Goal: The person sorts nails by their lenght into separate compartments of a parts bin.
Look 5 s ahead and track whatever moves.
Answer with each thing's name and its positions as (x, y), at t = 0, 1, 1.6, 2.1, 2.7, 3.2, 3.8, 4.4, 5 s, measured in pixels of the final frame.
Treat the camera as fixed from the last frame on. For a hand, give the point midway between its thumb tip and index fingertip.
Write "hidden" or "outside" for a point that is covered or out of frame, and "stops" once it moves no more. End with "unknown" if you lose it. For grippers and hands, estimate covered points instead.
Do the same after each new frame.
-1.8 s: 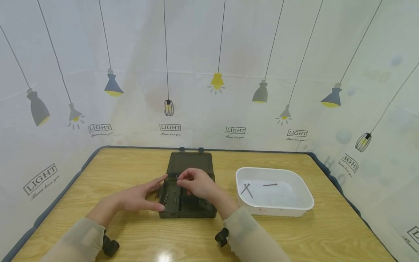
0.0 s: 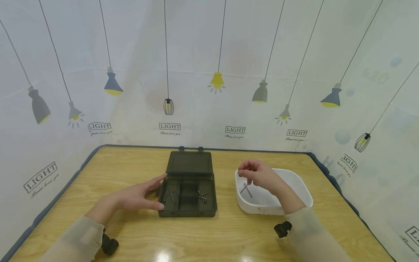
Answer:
long metal nail: (248, 191) (248, 191) (248, 191) (247, 190) (247, 191) (246, 190) (249, 183) (246, 169) (230, 168)
right hand: (237, 170) (245, 186) (246, 187) (247, 188) (247, 189) (247, 190) (248, 183) (245, 171) (228, 167)

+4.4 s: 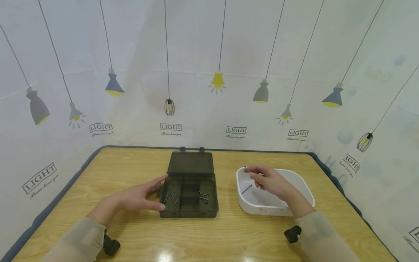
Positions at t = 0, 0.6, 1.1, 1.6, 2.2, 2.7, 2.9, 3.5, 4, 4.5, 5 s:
long metal nail: (247, 170) (232, 168) (214, 172) (196, 178) (185, 183) (177, 187) (177, 188) (174, 196) (174, 196) hidden hidden
right hand: (246, 171) (230, 167) (214, 167) (197, 174) (188, 176) (181, 179) (180, 180) (195, 176) (237, 170) (251, 181) (250, 185)

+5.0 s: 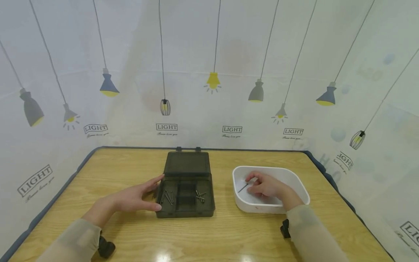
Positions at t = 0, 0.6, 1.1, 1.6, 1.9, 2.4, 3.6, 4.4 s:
long metal nail: (243, 188) (245, 191) (245, 192) (245, 191) (245, 191) (245, 192) (248, 183) (223, 170)
right hand: (246, 183) (246, 187) (247, 189) (247, 189) (247, 189) (247, 189) (249, 184) (224, 171)

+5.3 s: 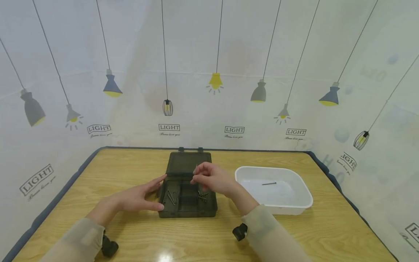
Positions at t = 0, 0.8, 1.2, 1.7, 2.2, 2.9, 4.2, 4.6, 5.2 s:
long metal nail: (194, 174) (177, 187) (176, 190) (175, 196) stops
right hand: (195, 174) (180, 181) (178, 182) (185, 179) (226, 171) (268, 176) (264, 185) stops

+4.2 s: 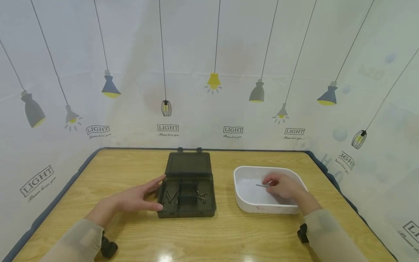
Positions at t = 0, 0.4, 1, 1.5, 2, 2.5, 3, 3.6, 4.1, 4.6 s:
long metal nail: (263, 186) (263, 186) (263, 186) (261, 182) (258, 178) (246, 173) (230, 171) (197, 178) (181, 183) (175, 188)
right hand: (263, 185) (263, 186) (263, 185) (263, 183) (257, 179) (244, 173) (229, 172) (199, 176) (184, 179) (177, 184)

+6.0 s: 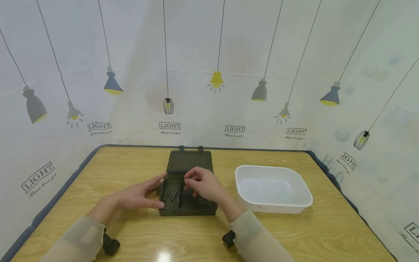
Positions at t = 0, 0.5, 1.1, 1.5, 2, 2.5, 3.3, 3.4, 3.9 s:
dark translucent parts bin lid: (191, 161) (191, 161) (191, 161) (189, 161) (190, 161) (190, 160) (190, 154) stops
left hand: (168, 184) (166, 176) (168, 161) (169, 161) (171, 165) (172, 164) (171, 161) (171, 161) (169, 155)
right hand: (187, 177) (204, 159) (212, 159) (212, 162) (213, 165) (213, 165) (212, 162) (213, 161) (213, 158)

